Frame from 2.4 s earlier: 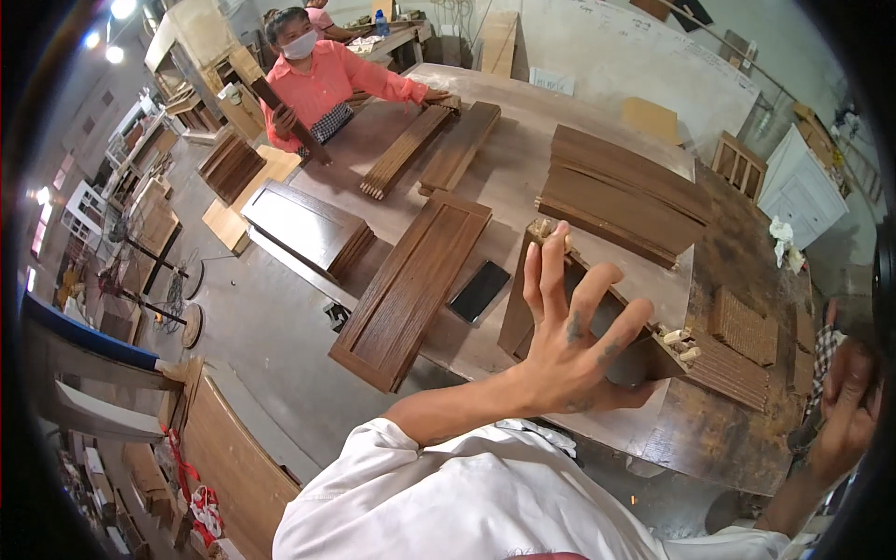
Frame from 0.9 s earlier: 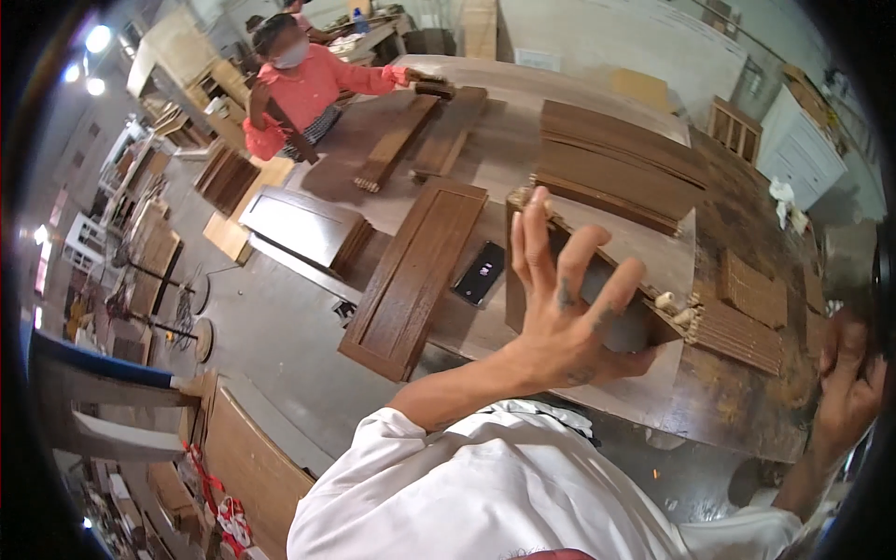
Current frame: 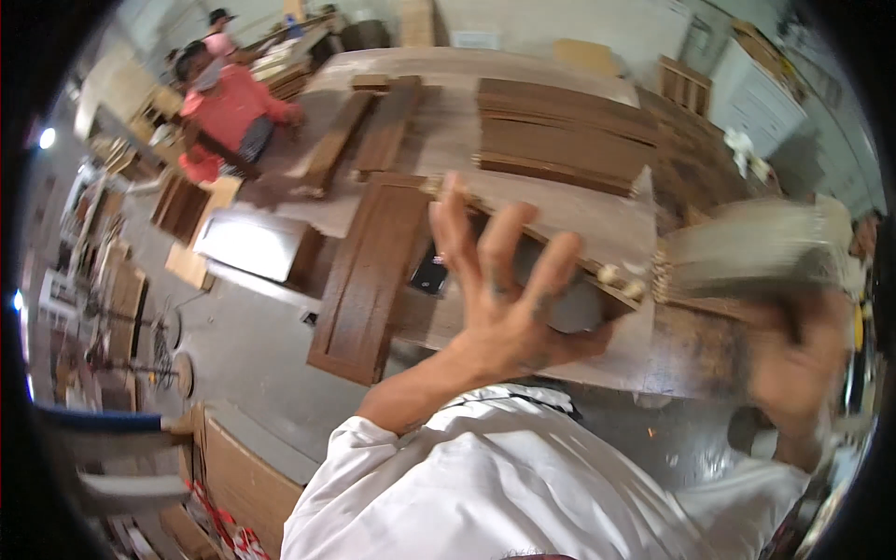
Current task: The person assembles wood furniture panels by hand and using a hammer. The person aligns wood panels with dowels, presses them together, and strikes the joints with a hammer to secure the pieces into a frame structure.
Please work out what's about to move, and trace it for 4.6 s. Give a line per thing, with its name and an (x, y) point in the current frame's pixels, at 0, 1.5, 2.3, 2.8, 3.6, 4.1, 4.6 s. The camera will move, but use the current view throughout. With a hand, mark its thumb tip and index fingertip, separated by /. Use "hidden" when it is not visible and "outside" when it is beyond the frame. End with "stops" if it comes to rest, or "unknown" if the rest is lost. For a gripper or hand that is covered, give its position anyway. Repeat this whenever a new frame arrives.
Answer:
brown wooden door panel with dowelled side rails: (543, 273) (513, 277) (532, 300) (528, 299) (549, 281) (564, 296) (553, 293)
hammer with black and yellow handle: (777, 294) (684, 243) (515, 180) (617, 145) (658, 364) stops
left hand: (592, 304)/(576, 242) (500, 253)/(470, 142) (518, 286)/(500, 197) (512, 285)/(499, 207) (534, 274)/(490, 207) (527, 284)/(476, 220) (573, 309)/(505, 213)
right hand: (759, 303)/(766, 277) (677, 275)/(667, 242) (554, 183)/(520, 142) (597, 165)/(592, 154) (653, 242)/(643, 224) (610, 276)/(649, 202) (616, 246)/(668, 205)

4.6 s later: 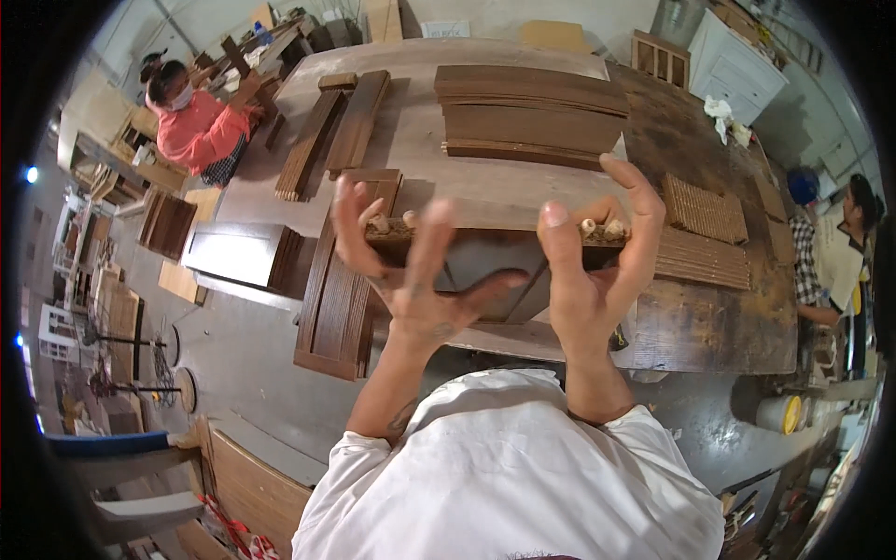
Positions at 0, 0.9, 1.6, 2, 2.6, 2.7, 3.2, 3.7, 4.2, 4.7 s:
brown wooden door panel with dowelled side rails: (490, 266) (531, 250) (529, 242) (493, 250) (484, 255) (491, 255) (521, 259) (519, 259) (490, 278) (483, 268)
hammer with black and yellow handle: (617, 337) (617, 337) (669, 265) (656, 231) (654, 248) (692, 239) (643, 246) (658, 223) (662, 291) (637, 299)
left hand: (519, 281)/(431, 192) (574, 249)/(480, 172) (596, 258)/(494, 178) (584, 260)/(491, 187) (594, 262)/(503, 189) (594, 261)/(499, 189) (593, 264)/(504, 190) (593, 266)/(500, 190) (601, 278)/(498, 208) (588, 269)/(496, 202)
right hand: (551, 212)/(608, 164) (608, 247)/(562, 170) (666, 254)/(658, 262) (665, 277)/(677, 266) (654, 286)/(682, 293) (669, 268)/(698, 283) (646, 275)/(685, 281) (650, 259)/(690, 277) (643, 248)/(646, 247) (592, 282)/(596, 270)

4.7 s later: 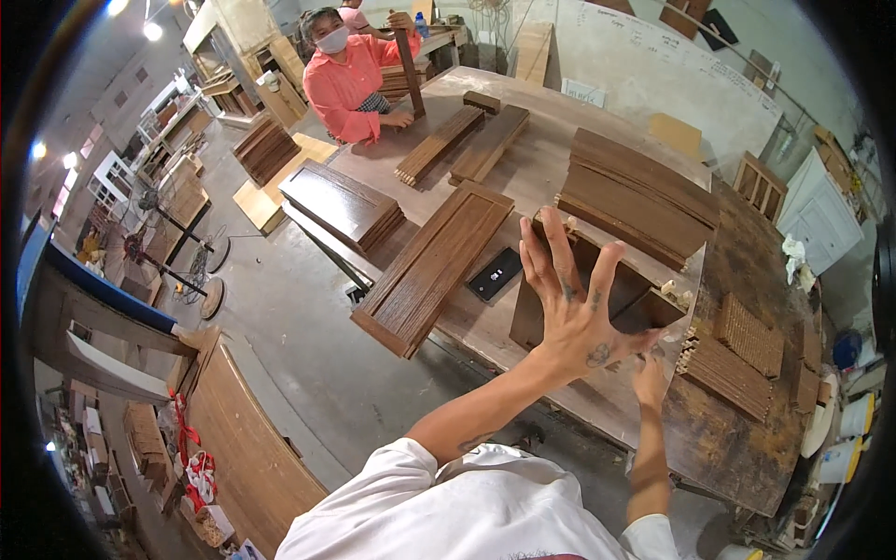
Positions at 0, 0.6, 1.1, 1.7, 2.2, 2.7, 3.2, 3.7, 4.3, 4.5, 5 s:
brown wooden door panel with dowelled side rails: (588, 287) (586, 293) (594, 294) (532, 288) (532, 295) (587, 257) (599, 258) (566, 245) (568, 255) (569, 256) (568, 245)
hammer with black and yellow handle: (672, 383) (651, 392) stops
left hand: (654, 321)/(621, 240) (657, 328)/(618, 243) (661, 330)/(619, 242) (612, 330)/(550, 220) (614, 324)/(554, 234) (615, 297)/(555, 215) (614, 292)/(563, 206) (618, 285)/(566, 208) (626, 307)/(567, 211) stops
right hand: (636, 361)/(642, 353) (585, 363)/(592, 338) (578, 345)/(593, 325) (541, 334)/(553, 316) (538, 350)/(555, 322) (568, 374)/(580, 342) (604, 365)/(611, 359) (589, 371)/(601, 363) (585, 370)/(593, 363) (586, 373)/(594, 364) (630, 344)/(639, 340)

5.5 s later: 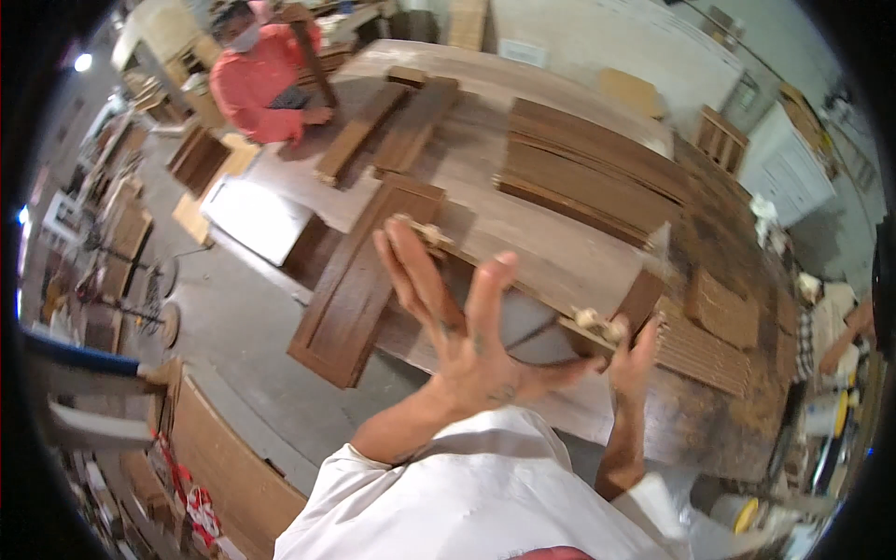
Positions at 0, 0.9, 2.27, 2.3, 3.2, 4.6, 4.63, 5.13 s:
brown wooden door panel with dowelled side rails: (515, 311) (490, 303) (458, 300) (452, 301) (400, 312) (472, 322) (473, 320) (502, 333)
short brown wooden end rail: (638, 304) (643, 181) (492, 234) (493, 236) (538, 258) (517, 229) (517, 221) (544, 253)
left hand: (590, 354)/(502, 250) (587, 340)/(514, 256) (505, 296)/(428, 221) (502, 293)/(429, 222) (502, 313)/(435, 240) (438, 155)/(493, 157) (436, 146)/(492, 153) (521, 278)/(515, 230)
right hand: (615, 324)/(633, 302) (630, 230)/(640, 133) (525, 296)/(500, 193) (524, 298)/(502, 192) (530, 321)/(541, 238) (496, 263)/(523, 204) (497, 253)/(525, 197) (523, 171)/(504, 145)

